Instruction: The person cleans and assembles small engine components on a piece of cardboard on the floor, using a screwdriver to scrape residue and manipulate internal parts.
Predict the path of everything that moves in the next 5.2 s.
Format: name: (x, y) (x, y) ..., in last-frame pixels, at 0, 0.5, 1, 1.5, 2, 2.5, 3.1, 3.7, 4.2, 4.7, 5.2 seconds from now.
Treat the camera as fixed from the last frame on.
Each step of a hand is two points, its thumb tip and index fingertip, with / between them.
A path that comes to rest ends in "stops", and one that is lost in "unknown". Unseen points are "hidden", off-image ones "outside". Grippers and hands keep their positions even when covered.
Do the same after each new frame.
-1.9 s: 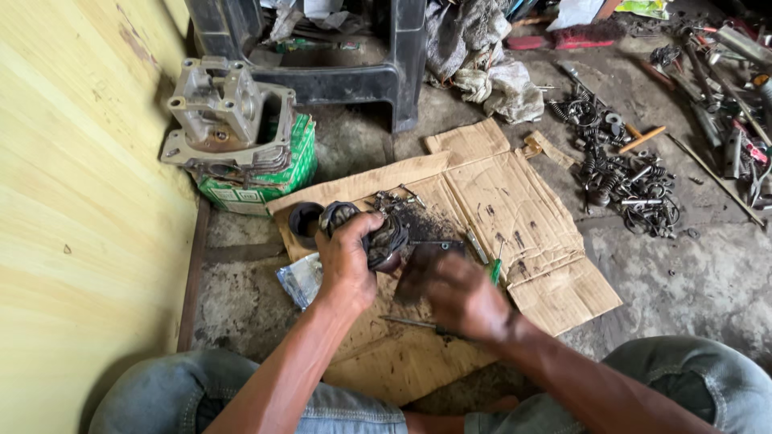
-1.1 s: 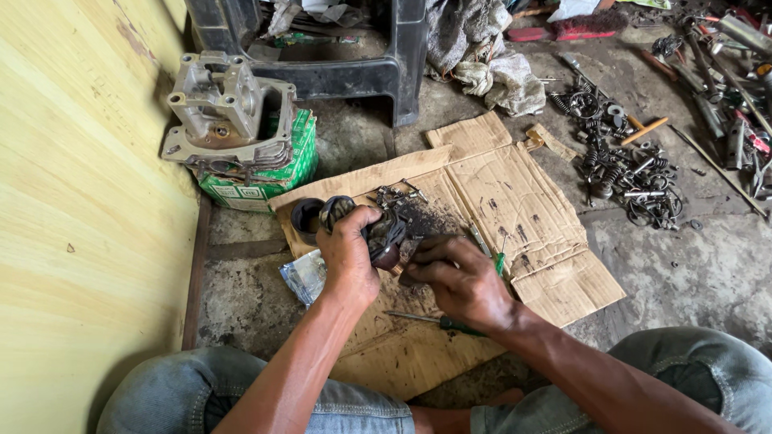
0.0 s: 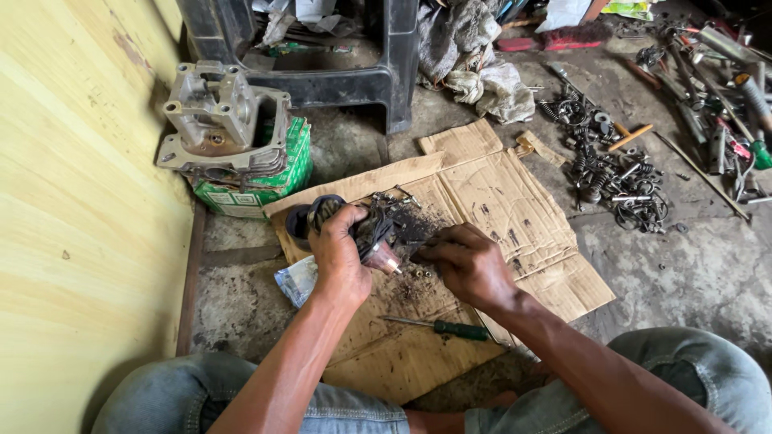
motor armature with copper commutator: (376, 251) (369, 255) (375, 252) (373, 248) (383, 243) (402, 249) (395, 247) (412, 246) (419, 270) (415, 265) (401, 276)
dark greasy rag: (332, 215) (344, 224) (333, 218) (333, 217) (342, 216) (366, 222) (358, 220) (375, 227) (400, 299) (388, 314) (365, 319)
dark piece of sandpaper: (425, 251) (417, 248) (414, 263) (409, 270) (436, 250) (429, 249) (424, 257) (447, 244) (442, 230) (435, 238) (430, 259)
left hand: (362, 210)/(362, 213) (345, 202)/(353, 217) (363, 215)/(363, 215) (358, 213)/(347, 214) (368, 207)/(361, 205) (399, 222)/(387, 210) (390, 219)/(376, 210) (407, 233)/(395, 217) (412, 311)/(427, 251) (423, 297)/(395, 270) (391, 298)/(383, 283)
right hand: (439, 252)/(425, 250) (433, 253)/(421, 243) (437, 260)/(403, 271) (434, 267)/(407, 273) (436, 226)/(428, 236) (427, 241)/(425, 250) (428, 242)/(425, 247) (441, 225)/(426, 235) (434, 227)/(432, 224) (429, 239)/(428, 235) (425, 250)/(419, 262)

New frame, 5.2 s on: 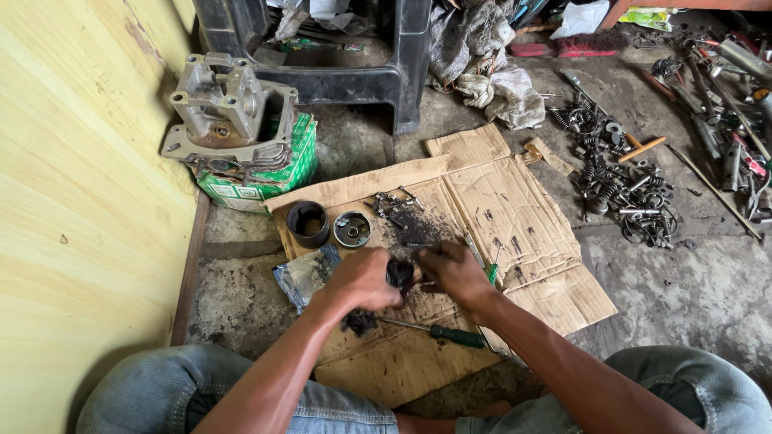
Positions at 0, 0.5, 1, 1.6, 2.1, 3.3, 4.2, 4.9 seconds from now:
dark greasy rag: (361, 318) (387, 283) (368, 302) (370, 318) (372, 317) (370, 315) (366, 323) (370, 317)
dark piece of sandpaper: (429, 260) (431, 263) (419, 264) (409, 271) (408, 262) (406, 262) (403, 266) (405, 271)
left hand: (388, 298)/(381, 282) (388, 305)/(382, 248) (384, 256)/(376, 251) (372, 284)/(383, 250) (376, 278)/(392, 252) (372, 279)/(385, 254) (362, 309)/(364, 293) (377, 305)/(355, 281)
right hand: (425, 252)/(418, 264) (424, 254)/(431, 263) (418, 250)/(421, 263) (409, 262)/(421, 258) (409, 253)/(422, 250) (408, 256)/(419, 261) stops

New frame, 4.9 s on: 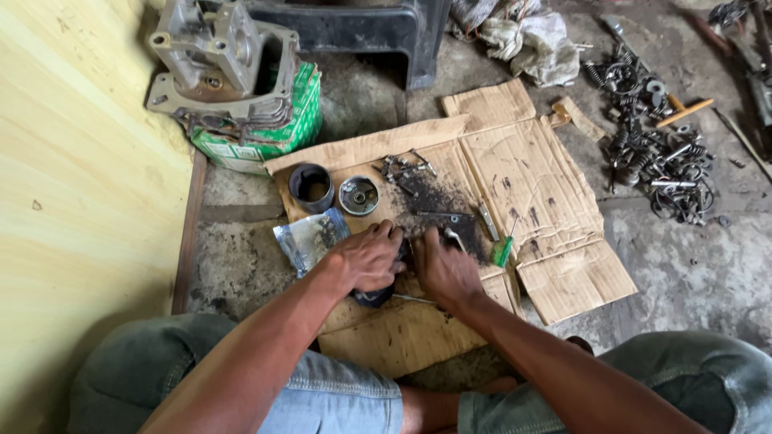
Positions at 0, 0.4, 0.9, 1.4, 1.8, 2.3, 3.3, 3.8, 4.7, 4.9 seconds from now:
dark greasy rag: (374, 294) (373, 293) (371, 300) (376, 305) (376, 307) (374, 310) (370, 300) (372, 309) (367, 302) (371, 301)
dark piece of sandpaper: (413, 247) (414, 246) (423, 246) (414, 239) (414, 239) (446, 235) (412, 241) (408, 230) (410, 233) (414, 241)
left hand: (382, 281)/(359, 256) (385, 280)/(368, 252) (400, 270)/(386, 231) (396, 291)/(395, 235) (399, 292)/(394, 237) (370, 280)/(392, 246) (392, 244)/(384, 232) (401, 273)/(387, 230) (406, 281)/(388, 231) (403, 281)/(389, 233)
right hand: (413, 237)/(423, 242) (411, 240)/(424, 241) (424, 242)/(436, 245) (416, 233)/(423, 236) (414, 234)/(422, 238) (447, 224)/(453, 230) (413, 237)/(420, 239) (412, 230)/(416, 230) (412, 234)/(421, 235) (414, 235)/(423, 225)

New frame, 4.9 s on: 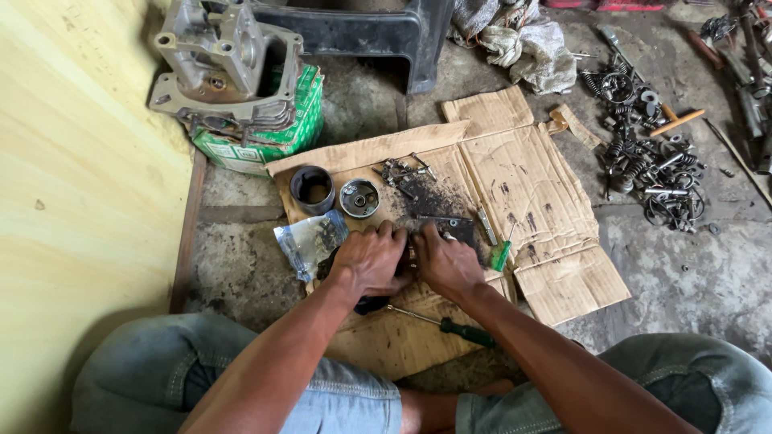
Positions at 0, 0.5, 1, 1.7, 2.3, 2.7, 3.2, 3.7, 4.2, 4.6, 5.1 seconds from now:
left hand: (404, 283)/(390, 235) (374, 267)/(386, 245) (402, 280)/(382, 229) (379, 256)/(381, 240) (378, 252)/(381, 242) (386, 253)/(382, 244) (393, 253)/(389, 240) (389, 254)/(387, 241) (387, 254)/(384, 240) (389, 253)/(389, 234) (405, 282)/(394, 227)
right hand: (415, 238)/(424, 228) (427, 240)/(433, 242) (417, 241)/(425, 243) (412, 234)/(420, 241) (412, 228)/(420, 236) (424, 231)/(425, 237) (421, 233)/(429, 232) (415, 236)/(422, 239) (421, 236)/(425, 242) (421, 245)/(428, 250) (424, 238)/(428, 243)

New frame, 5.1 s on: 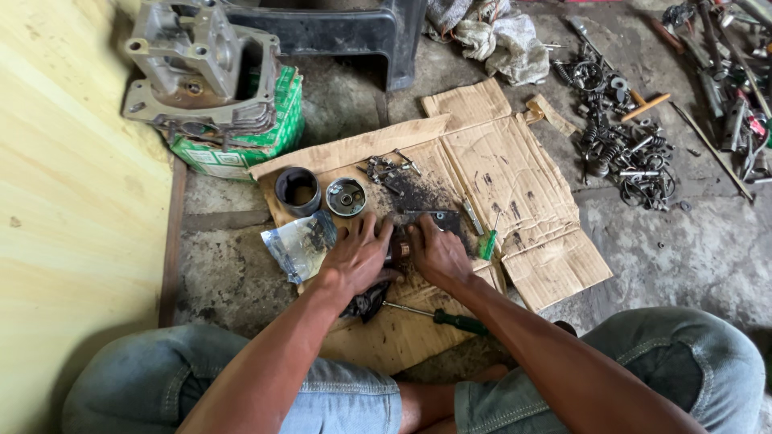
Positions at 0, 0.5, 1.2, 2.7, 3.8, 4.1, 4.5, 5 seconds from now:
motor armature with copper commutator: (393, 250) (393, 250) (393, 251) (398, 256) (391, 267) (392, 263) (396, 265) (398, 260)
dark piece of sandpaper: (408, 234) (404, 230) (402, 229) (403, 234) (408, 251) (410, 246) stops
left hand: (396, 274)/(382, 219) (384, 264)/(382, 224) (379, 244)/(391, 213) (382, 253)/(384, 236) (379, 283)/(375, 253) (379, 279)/(377, 252) (390, 279)/(389, 253) (390, 278)/(390, 252)

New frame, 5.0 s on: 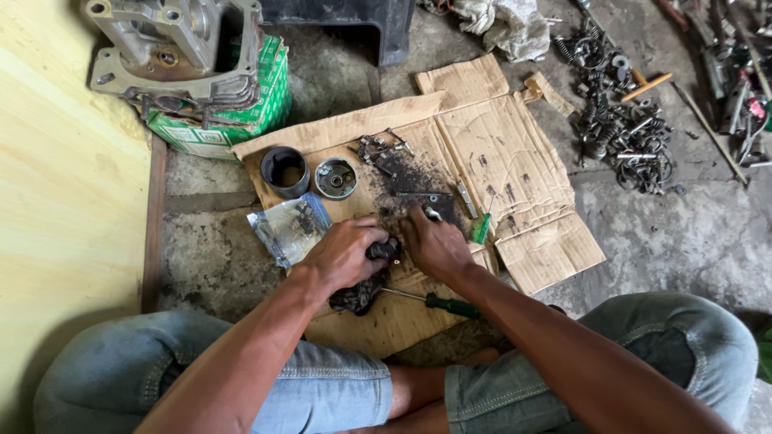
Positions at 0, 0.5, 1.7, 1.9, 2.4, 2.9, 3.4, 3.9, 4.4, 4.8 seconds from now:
motor armature with copper commutator: (390, 247) (389, 249) (391, 253) (389, 253) (389, 255) (386, 252) (387, 250) (376, 253) (381, 249) (399, 227)
dark greasy rag: (361, 288) (360, 290) (363, 296) (361, 295) (359, 298) (359, 296) (361, 296) (347, 267) (359, 286) (378, 236)
dark piece of sandpaper: (403, 227) (401, 229) (406, 235) (403, 232) (404, 239) (399, 230) (402, 234) (458, 222) (448, 221) (484, 198)
left hand: (381, 265)/(381, 238) (381, 265)/(383, 238) (380, 273)/(382, 247) (366, 272)/(377, 250) (358, 261)/(381, 242) (371, 270)/(383, 241) (381, 271)/(375, 248) (369, 229)/(355, 173) (367, 276)/(372, 208) (375, 255)/(381, 201)
right hand: (403, 225)/(410, 226) (401, 224)/(408, 224) (405, 226)/(412, 233) (404, 227)/(410, 229) (403, 232)/(411, 232) (401, 225)/(408, 230) (399, 230)/(408, 229) (456, 204)/(462, 204) (446, 211)/(451, 215) (480, 176)/(476, 181)

